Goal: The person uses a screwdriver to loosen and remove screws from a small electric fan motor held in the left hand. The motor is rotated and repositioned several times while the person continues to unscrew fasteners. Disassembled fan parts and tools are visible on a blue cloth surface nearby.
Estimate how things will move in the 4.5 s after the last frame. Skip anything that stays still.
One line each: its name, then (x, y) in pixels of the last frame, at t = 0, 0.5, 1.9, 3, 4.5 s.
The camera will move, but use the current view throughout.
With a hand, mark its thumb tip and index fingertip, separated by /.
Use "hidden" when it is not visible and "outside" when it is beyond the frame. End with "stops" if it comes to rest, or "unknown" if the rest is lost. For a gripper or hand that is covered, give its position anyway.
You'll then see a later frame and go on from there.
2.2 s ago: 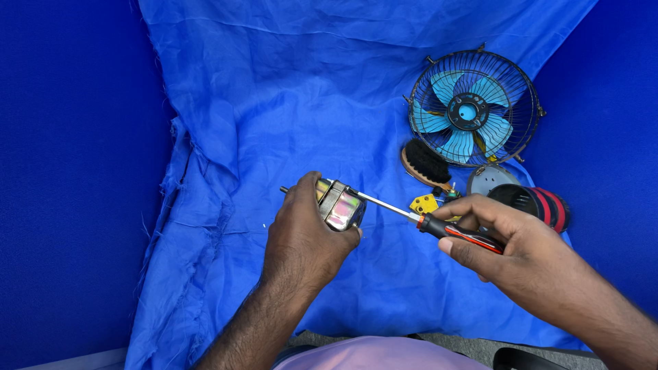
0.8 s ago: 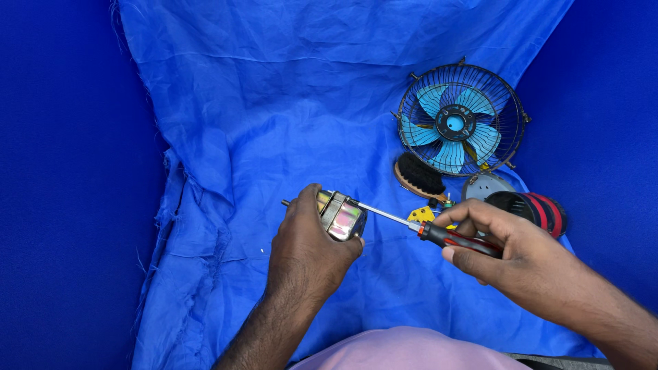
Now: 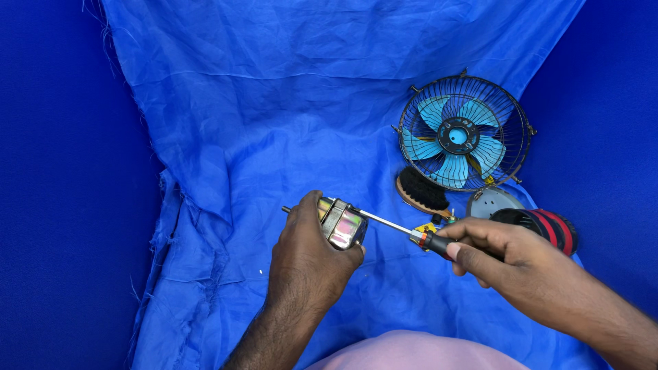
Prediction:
small metal fan motor: (339, 223) (339, 224) (337, 224) (332, 227) (326, 227)
left hand: (357, 252)/(313, 191) (362, 251)/(325, 180) (355, 249)/(325, 194) (348, 253)/(320, 195) (344, 252)/(314, 196)
right hand: (448, 256)/(446, 252) (448, 256)/(439, 245) (446, 263)/(434, 233) (439, 258)/(427, 249) (436, 253)/(426, 251)

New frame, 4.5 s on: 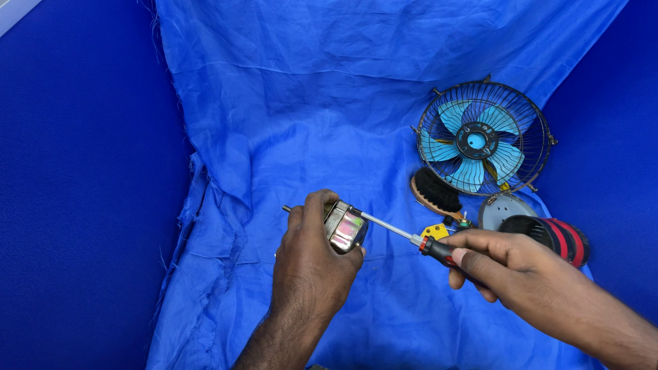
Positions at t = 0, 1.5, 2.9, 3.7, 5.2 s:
right hand: (452, 260)/(441, 258) (446, 270)/(437, 257) (452, 274)/(442, 254) (451, 272)/(440, 259) (450, 277)/(438, 259)

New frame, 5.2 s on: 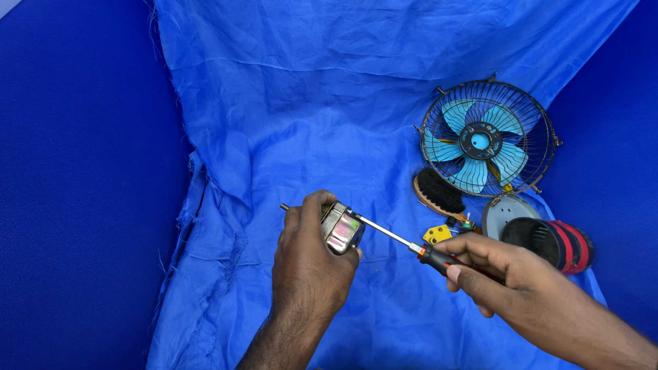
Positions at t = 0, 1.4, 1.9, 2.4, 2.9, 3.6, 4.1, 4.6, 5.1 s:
right hand: (451, 278)/(439, 259) (446, 278)/(438, 267) (441, 282)/(439, 263) (444, 291)/(441, 267) (446, 286)/(442, 267) (440, 285)/(439, 259) (445, 288)/(443, 260) (443, 276)/(439, 251) (441, 278)/(440, 258)

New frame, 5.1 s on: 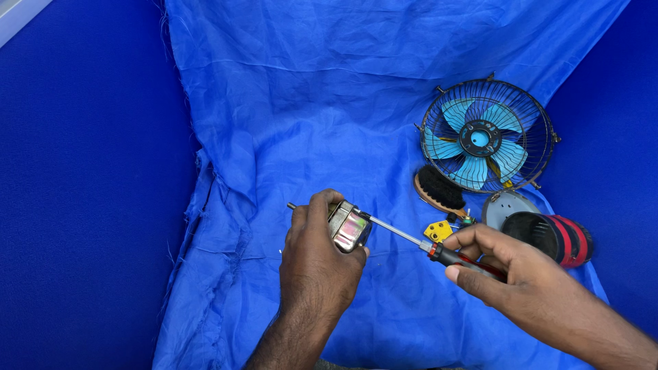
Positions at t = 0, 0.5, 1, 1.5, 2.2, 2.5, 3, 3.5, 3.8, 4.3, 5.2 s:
right hand: (447, 276)/(445, 257) (444, 274)/(435, 242) (456, 252)/(443, 260) (463, 261)/(449, 260) (456, 272)/(445, 252) (458, 270)/(448, 254) (453, 272)/(442, 255) (453, 272)/(443, 258) (449, 274)/(442, 261) (455, 272)/(443, 255) (448, 277)/(437, 242)

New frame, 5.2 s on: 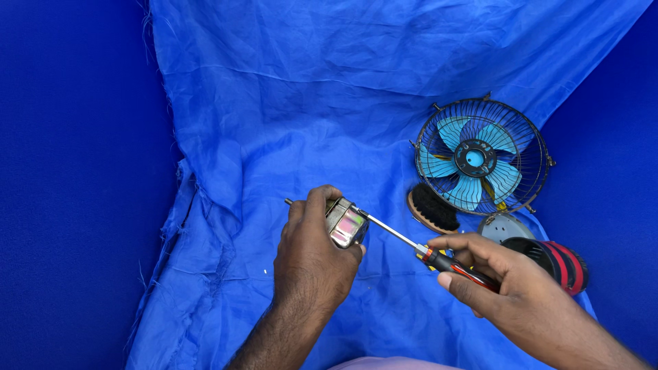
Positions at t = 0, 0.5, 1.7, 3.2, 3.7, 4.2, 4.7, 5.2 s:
small metal fan motor: (343, 222) (345, 241) (348, 257) (345, 261) stops
screwdriver with black and red handle: (431, 256) (411, 257) (402, 282) (398, 283) stops
left hand: (361, 252)/(335, 190) (359, 266)/(335, 222) (352, 282)/(338, 237) stops
right hand: (443, 285)/(431, 251) (419, 276)/(411, 251) (415, 295)/(407, 295) (410, 299)/(409, 298) (413, 300)/(408, 301) (413, 303)/(405, 301) (418, 299)/(410, 302) (409, 305)/(406, 297)

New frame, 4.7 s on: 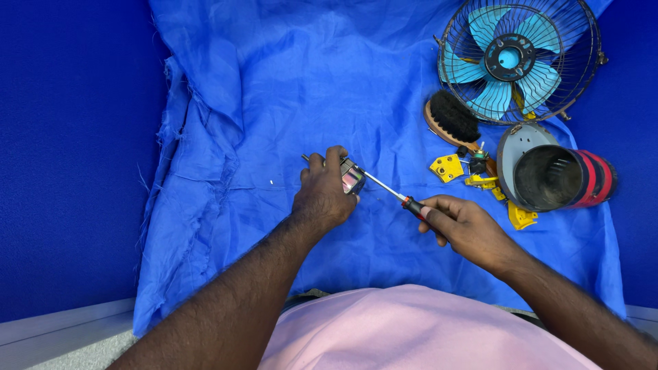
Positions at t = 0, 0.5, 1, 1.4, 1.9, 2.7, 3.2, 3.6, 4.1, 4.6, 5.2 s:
right hand: (424, 214)/(415, 217) (414, 220)/(412, 212) (414, 221)/(411, 211) (415, 219)/(409, 207) (414, 218)/(410, 200) (409, 214)/(409, 204) (405, 214)/(407, 204) (407, 210)/(402, 208) (408, 209)/(406, 201) (411, 206)/(409, 200) (411, 214)/(410, 199)

